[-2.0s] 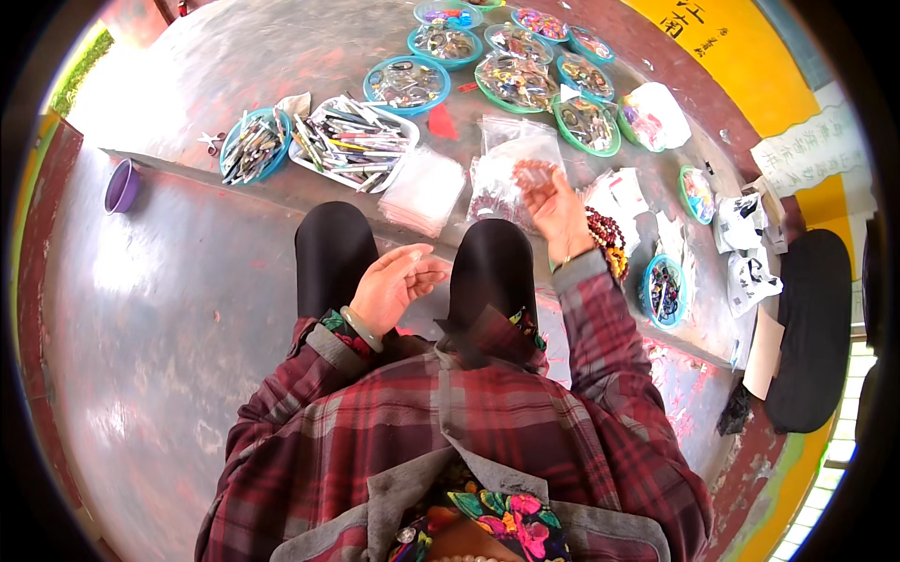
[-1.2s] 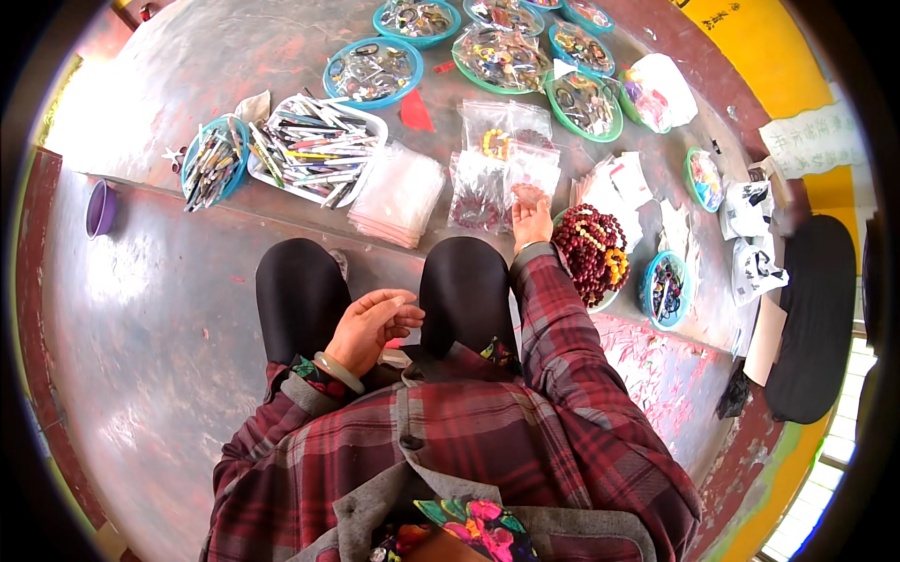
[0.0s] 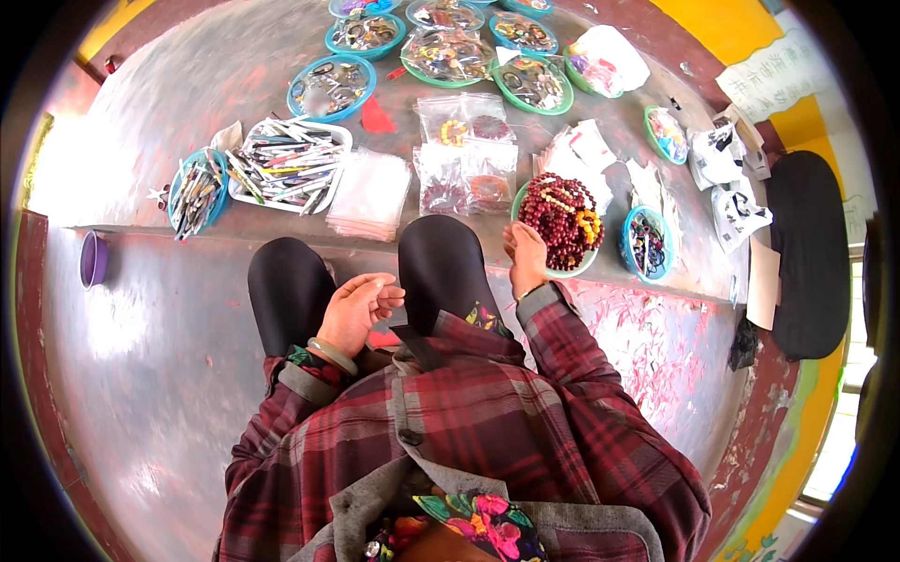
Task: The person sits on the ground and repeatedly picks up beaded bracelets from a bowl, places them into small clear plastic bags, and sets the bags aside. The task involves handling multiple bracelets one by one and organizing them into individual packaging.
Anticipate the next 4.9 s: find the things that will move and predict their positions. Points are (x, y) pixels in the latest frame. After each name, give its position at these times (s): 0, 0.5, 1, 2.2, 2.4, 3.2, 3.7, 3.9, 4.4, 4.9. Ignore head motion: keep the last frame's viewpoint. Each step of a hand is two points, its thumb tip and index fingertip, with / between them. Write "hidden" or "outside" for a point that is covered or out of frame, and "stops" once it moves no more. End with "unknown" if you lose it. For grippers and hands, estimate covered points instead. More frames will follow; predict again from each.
clear plastic zip bag: hidden hidden (329, 202) (331, 207) (343, 218) (350, 243) (355, 239) (353, 246) (354, 252) (367, 256)
left hand: (375, 281)/(391, 279) (313, 240)/(332, 238) (279, 221)/(291, 218) (304, 218)/(317, 218) (334, 218)/(344, 220) (365, 246)/(372, 244) (368, 247)/(374, 246) (366, 246)/(373, 243) (366, 247)/(372, 244) (364, 254)/(363, 253)
right hand: (518, 227)/(513, 222) (508, 169)/(496, 175) (369, 218)/(373, 218) (389, 193)/(392, 192) (392, 220)/(393, 224) (380, 246)/(380, 255) (378, 246)/(380, 251) (378, 247)/(381, 251) (372, 252)/(378, 249) (393, 233)/(392, 235)

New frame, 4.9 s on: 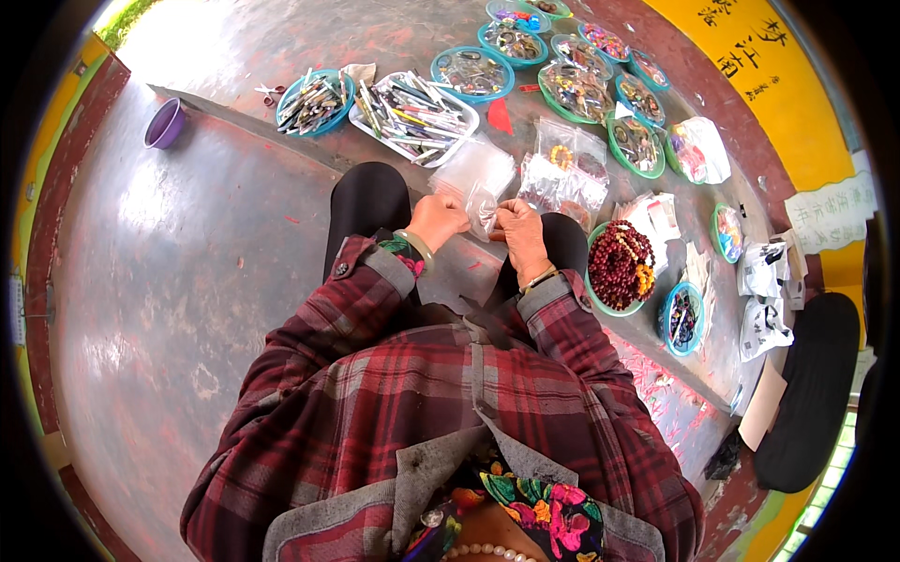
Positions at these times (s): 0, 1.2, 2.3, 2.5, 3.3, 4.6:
clear plastic zip bag: (481, 211) (472, 218) (495, 223) (500, 223) (497, 228) (488, 229)
dark red beaded bracelet: hidden hidden (637, 245) (639, 254) (657, 242) (495, 227)
left hand: (465, 215)/(463, 215) (444, 208)/(443, 207) (467, 217)/(464, 213) (471, 218)/(467, 217) (470, 223)/(463, 224) (471, 221)/(476, 221)
right hand: (497, 208)/(495, 210) (494, 225)/(496, 216) (625, 239)/(622, 235) (639, 255)/(639, 248) (661, 237)/(666, 234) (511, 231)/(509, 220)

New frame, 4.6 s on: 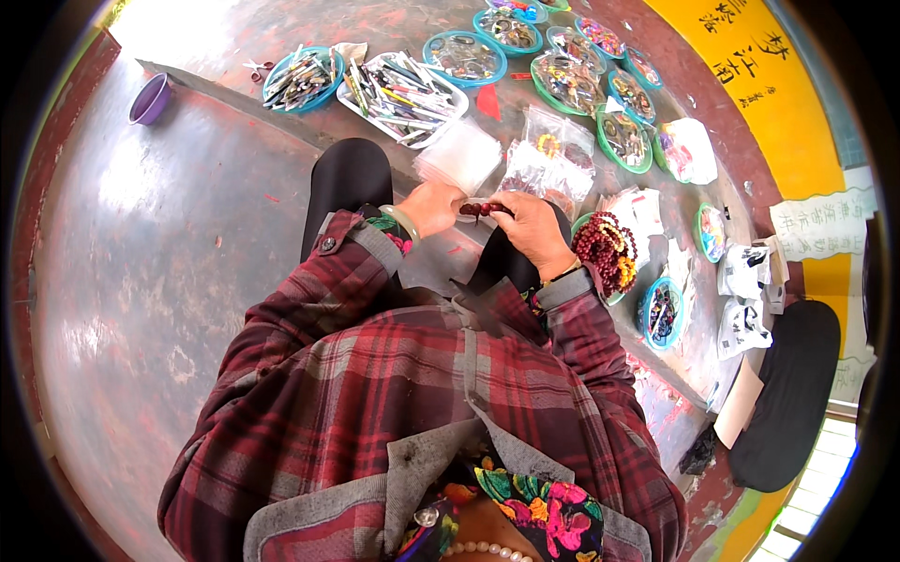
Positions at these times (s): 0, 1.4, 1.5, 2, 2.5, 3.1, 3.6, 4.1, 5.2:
clear plastic zip bag: (474, 211) (473, 207) (474, 202) (474, 198) (478, 203) (474, 200) (491, 198) (503, 202) (481, 179)
dark red beaded bracelet: (480, 209) (473, 207) (473, 205) (474, 197) (470, 210) (464, 227) (485, 217) (487, 223) (478, 198)
left hand: (455, 203)/(460, 203) (463, 191)/(469, 192) (461, 187)/(467, 188) (461, 175)/(474, 175) (460, 181)/(468, 184) (444, 153)/(461, 159) (473, 207)/(482, 203) (475, 213)/(482, 212) (457, 160)/(480, 163)
right hand: (495, 214)/(494, 203) (497, 200)/(500, 177) (510, 200)/(514, 178) (496, 202)/(493, 198) (506, 201)/(506, 190) (482, 228)/(477, 214) (526, 190)/(516, 175) (558, 181)/(551, 175) (498, 205)/(494, 196)

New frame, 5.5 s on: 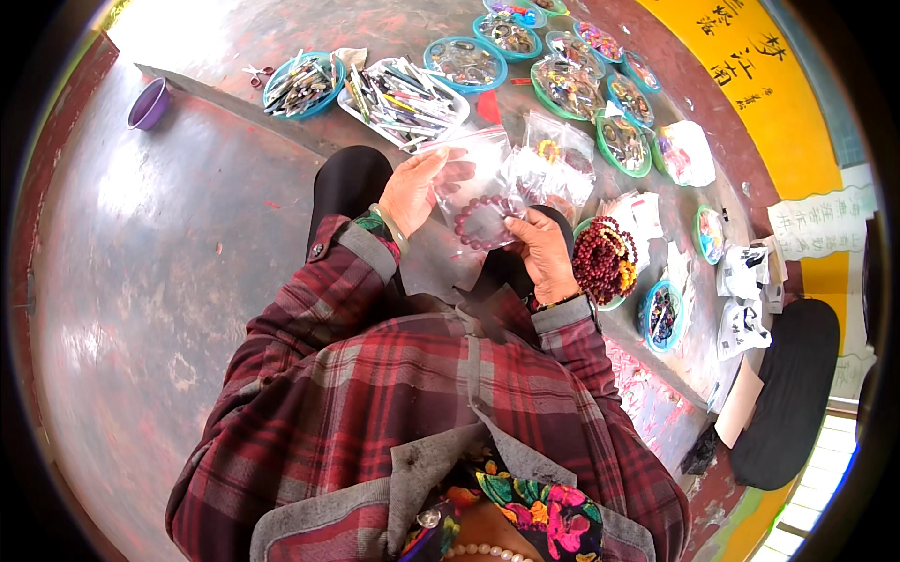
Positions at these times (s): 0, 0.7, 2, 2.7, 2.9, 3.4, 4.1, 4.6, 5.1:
clear plastic zip bag: (475, 190) (473, 177) (535, 181) (528, 185) (523, 189) (521, 189) (529, 180) stops
dark red beaded bracelet: (487, 222) (484, 210) (542, 195) (522, 199) (517, 203) (513, 202) (522, 194) stops
left hand: (440, 150)/(461, 153) (464, 178)/(481, 173) (429, 153)/(445, 152) (451, 166)/(468, 177) (456, 168)/(471, 181) (461, 175)/(475, 188) (443, 164)/(455, 174) (404, 151)/(417, 163) (403, 153)/(417, 166)
right hand: (510, 219)/(506, 213) (518, 212)/(513, 193) (563, 196)/(558, 187) (542, 196)/(539, 195) (535, 207)/(534, 206) (534, 206)/(532, 206) (567, 198)/(561, 199) (464, 181)/(464, 176) (465, 192)/(463, 191)

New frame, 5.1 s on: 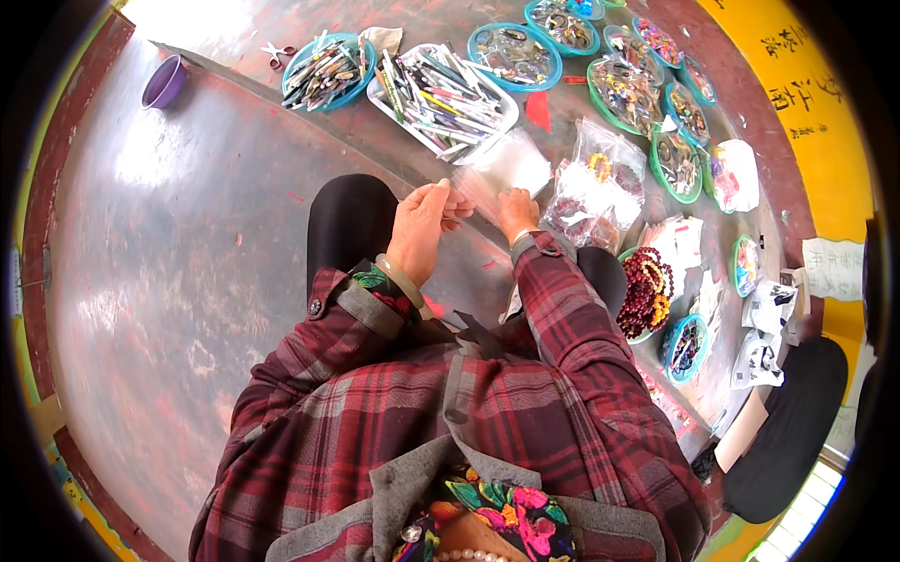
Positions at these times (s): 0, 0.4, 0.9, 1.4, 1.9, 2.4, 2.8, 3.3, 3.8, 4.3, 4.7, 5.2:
clear plastic zip bag: (503, 171) (504, 172) (504, 179) (513, 233) (512, 223) (511, 247) (508, 230) (508, 224) (513, 228) (517, 232) (515, 225) (514, 225)
left hand: (443, 182)/(458, 198) (448, 184)/(463, 199) (476, 195)/(484, 208) (507, 210)/(507, 226) (507, 221)/(505, 232) (517, 231)/(507, 241) (507, 225)/(510, 239) (507, 227)/(509, 237) (511, 229)/(510, 232) (513, 231)/(511, 235) stops
right hand: (505, 203)/(503, 200) (506, 196)/(508, 192) (538, 192)/(538, 187) (529, 255)/(527, 244) (522, 253)/(521, 240) (504, 251)/(502, 239) (525, 240)/(509, 241) stops

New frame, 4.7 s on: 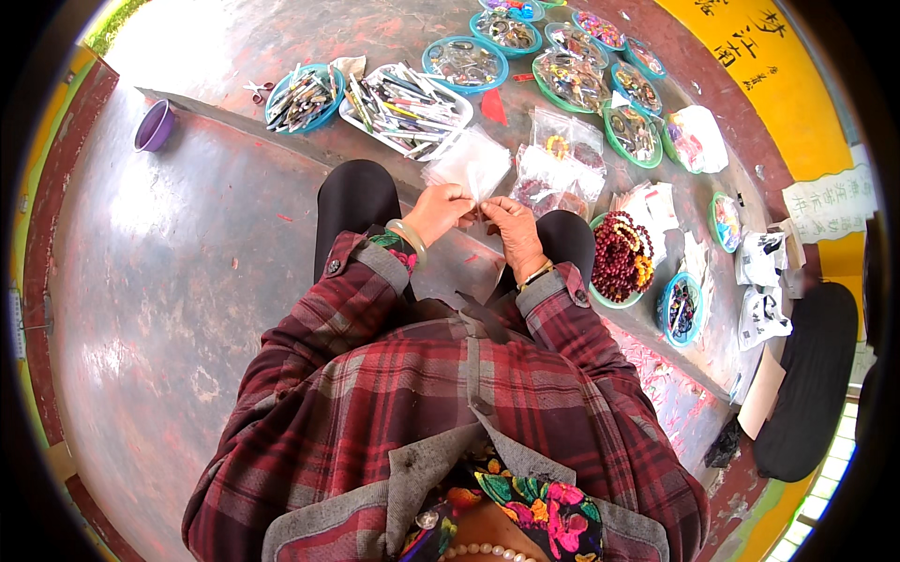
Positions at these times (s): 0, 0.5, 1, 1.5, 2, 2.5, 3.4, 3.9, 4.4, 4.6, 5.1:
clear plastic zip bag: (475, 194) (475, 194) (479, 192) (476, 188) (475, 188) (477, 193) (468, 204) (472, 221) (474, 232) (465, 230) (472, 241)
left hand: (472, 200)/(476, 206) (473, 207)/(475, 211) (473, 204)/(475, 207) (471, 202)/(475, 205) (471, 203)/(475, 207) (472, 210)/(474, 213) (459, 208)/(455, 186) (454, 206)/(463, 204) (452, 223)/(457, 220) (445, 212)/(447, 212) (461, 224)/(466, 220)
right hand: (486, 205)/(479, 208) (482, 210)/(478, 213) (481, 208)/(479, 212) (484, 203)/(481, 208) (481, 205)/(479, 208) (483, 212)/(479, 212) (479, 219)/(481, 214) (489, 226)/(488, 218) (487, 232)/(480, 224) (491, 232)/(483, 225) (497, 237)/(490, 230)

